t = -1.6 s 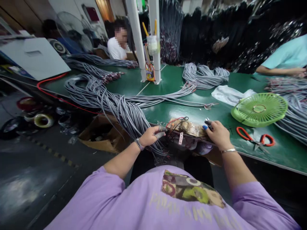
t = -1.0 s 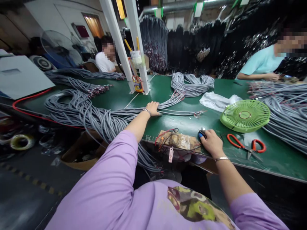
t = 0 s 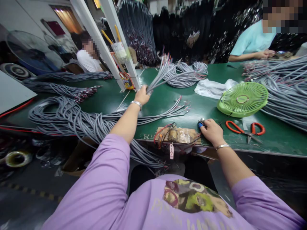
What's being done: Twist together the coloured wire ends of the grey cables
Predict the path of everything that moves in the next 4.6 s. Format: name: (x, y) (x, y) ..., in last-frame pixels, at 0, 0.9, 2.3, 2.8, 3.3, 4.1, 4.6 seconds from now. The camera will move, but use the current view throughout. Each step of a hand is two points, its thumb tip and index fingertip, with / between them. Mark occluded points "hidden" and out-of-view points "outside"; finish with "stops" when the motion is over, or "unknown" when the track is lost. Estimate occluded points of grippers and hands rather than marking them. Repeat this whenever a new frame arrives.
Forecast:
bundle of grey cables with coloured ends: (153, 86) (149, 106) stops
small bunch of grey cables: (156, 117) (156, 115) (156, 119) (175, 177) (151, 164) (162, 169) (161, 173)
left hand: (151, 93)/(149, 89) (165, 114)/(164, 115) (158, 122)/(160, 117) (178, 183)/(172, 177) (153, 167)/(156, 169) (167, 174)/(168, 171) (155, 183)/(158, 171)
right hand: (201, 125)/(200, 125) (200, 124)/(201, 126) (201, 124)/(200, 124) (201, 124)/(202, 124) (202, 125)/(204, 123) (166, 175)/(167, 170) (177, 176)/(177, 172)

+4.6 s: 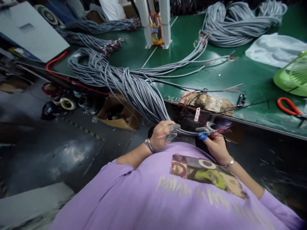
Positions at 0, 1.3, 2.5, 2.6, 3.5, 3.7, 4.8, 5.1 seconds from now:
small bunch of grey cables: (180, 131) (153, 126) (181, 132) (181, 132) (179, 128) (169, 123) (178, 133) (178, 134)
thin black wire: hidden (224, 157) hidden hidden hidden (214, 146) (197, 130) (202, 125)
right hand: (196, 136)/(196, 134) (203, 153)/(195, 150) (201, 142)/(206, 146) (200, 137)/(204, 141) (189, 140)/(188, 138) (191, 136)/(188, 128) (190, 135)/(191, 142) (186, 129)/(193, 133)

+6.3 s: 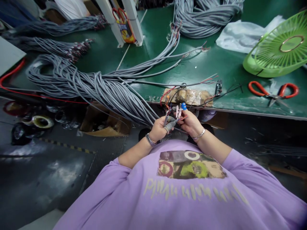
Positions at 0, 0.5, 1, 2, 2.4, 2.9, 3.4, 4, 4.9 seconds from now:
small bunch of grey cables: (169, 124) (168, 127) (165, 131) (171, 135) (159, 124) (155, 128) (149, 122) (167, 139) (172, 136)
thin black wire: hidden hidden hidden (205, 131) (197, 132) hidden hidden (196, 115) (189, 117)
left hand: (178, 124)/(175, 122) (175, 127)/(172, 127) (171, 133)/(168, 132) (176, 140)/(174, 135) (159, 124)/(158, 127) (154, 126)/(154, 129) (148, 118)/(150, 127) (167, 142)/(170, 140) (174, 138)/(174, 136)
right hand: (182, 100)/(179, 113) (186, 104)/(179, 116) (184, 109)/(180, 119) (183, 130)/(186, 126) (177, 134)/(180, 121) (160, 128)/(166, 131) (160, 131)/(160, 121) (183, 118)/(189, 124) (178, 124)/(185, 125)

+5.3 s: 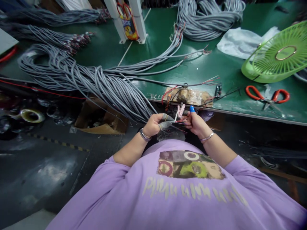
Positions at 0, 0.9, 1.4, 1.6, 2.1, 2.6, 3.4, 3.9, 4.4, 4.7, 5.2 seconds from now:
bundle of grey cables with coloured ends: (160, 59) (160, 59) (160, 59) (160, 59) (160, 59) (160, 59) (158, 59) (167, 77) (165, 53) (167, 70) (167, 70)
small bunch of grey cables: (169, 122) (174, 120) (172, 131) (170, 130) (169, 101) (188, 70) (170, 62) hidden hidden hidden hidden
pair of grey cables: (161, 82) (161, 82) (161, 82) (161, 82) (161, 82) (161, 82) (161, 82) (161, 82) (161, 82) (174, 78) (168, 78)
thin black wire: hidden hidden hidden hidden (199, 111) (198, 115) (193, 116) (191, 116) (189, 117) stops
left hand: (173, 125)/(173, 122) (178, 121)/(177, 120) (174, 134)/(174, 132) (173, 133)/(173, 130) (175, 103)/(175, 102) (198, 70)/(197, 71) (153, 75)/(148, 62) (162, 85)/(156, 82) (159, 60)/(154, 62) (164, 86)/(170, 79) (163, 85)/(162, 81)
right hand: (188, 104)/(186, 116) (184, 99)/(180, 111) (189, 103)/(183, 115) (189, 102)/(184, 114) (190, 106)/(187, 116) (187, 116)/(186, 120) (182, 119)/(184, 122) (181, 119)/(184, 122) (179, 119)/(182, 123) (178, 120)/(181, 124) (177, 122)/(180, 124)

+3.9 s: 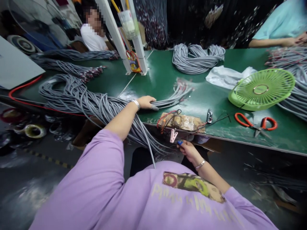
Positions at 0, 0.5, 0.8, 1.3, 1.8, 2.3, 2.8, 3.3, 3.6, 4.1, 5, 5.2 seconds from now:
bundle of grey cables with coloured ends: (163, 103) (162, 84) (163, 98) stops
pair of grey cables: (154, 113) (154, 113) (166, 109) (160, 111) (138, 160) (143, 159) (160, 155) (139, 148) (126, 153) (130, 157) (155, 163) (155, 163)
thin black wire: (187, 140) (185, 141) (184, 141) (183, 141) (183, 144) (183, 149) (190, 145) (184, 147) hidden hidden (181, 148) (181, 147)
left hand: (158, 110)/(154, 107) (156, 90)/(152, 91) (161, 111)/(166, 105) (159, 111)/(158, 107) (140, 157)/(139, 155) (153, 151)/(157, 149) (158, 148)/(160, 147) (150, 140)/(148, 139) (141, 143)/(140, 142) (141, 152)/(141, 148) (161, 158)/(160, 157) (159, 158)/(160, 157)
right hand: (177, 142)/(180, 145) (175, 142)/(178, 146) (174, 144)/(177, 147) (173, 145)/(175, 148) (170, 150)/(170, 152) (171, 155)/(167, 154) (177, 146)/(176, 148) (172, 146)/(170, 150) (155, 152)/(154, 141) (154, 149)/(151, 148) (175, 154)/(177, 159) (164, 166)/(170, 161)

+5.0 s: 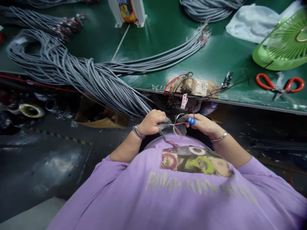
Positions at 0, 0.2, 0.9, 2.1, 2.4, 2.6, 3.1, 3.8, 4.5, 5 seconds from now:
pair of grey cables: (170, 125) (170, 125) (166, 126) (162, 111) (162, 113) (163, 113) (153, 111) (147, 111) (146, 110) (149, 113)
thin black wire: (193, 114) (192, 113) (189, 111) (190, 113) (191, 116) (191, 117) (194, 123) (168, 101) (170, 101) (166, 104)
left hand: (170, 125)/(168, 125) (168, 125)/(168, 125) (167, 128)/(168, 126) (164, 113)/(163, 111) (165, 114)/(163, 112) (165, 114)/(163, 112) (154, 115)/(155, 111) (146, 111)/(151, 111) (144, 111)/(150, 113) (149, 116)/(152, 113)
right hand: (187, 119)/(186, 126) (175, 131)/(180, 128) (178, 115)/(181, 121) (176, 116)/(176, 118) (165, 125)/(169, 117) (168, 120)/(169, 119) (173, 122)/(173, 118) (150, 111)/(157, 100) (156, 103)/(160, 103) (152, 111)/(155, 111)

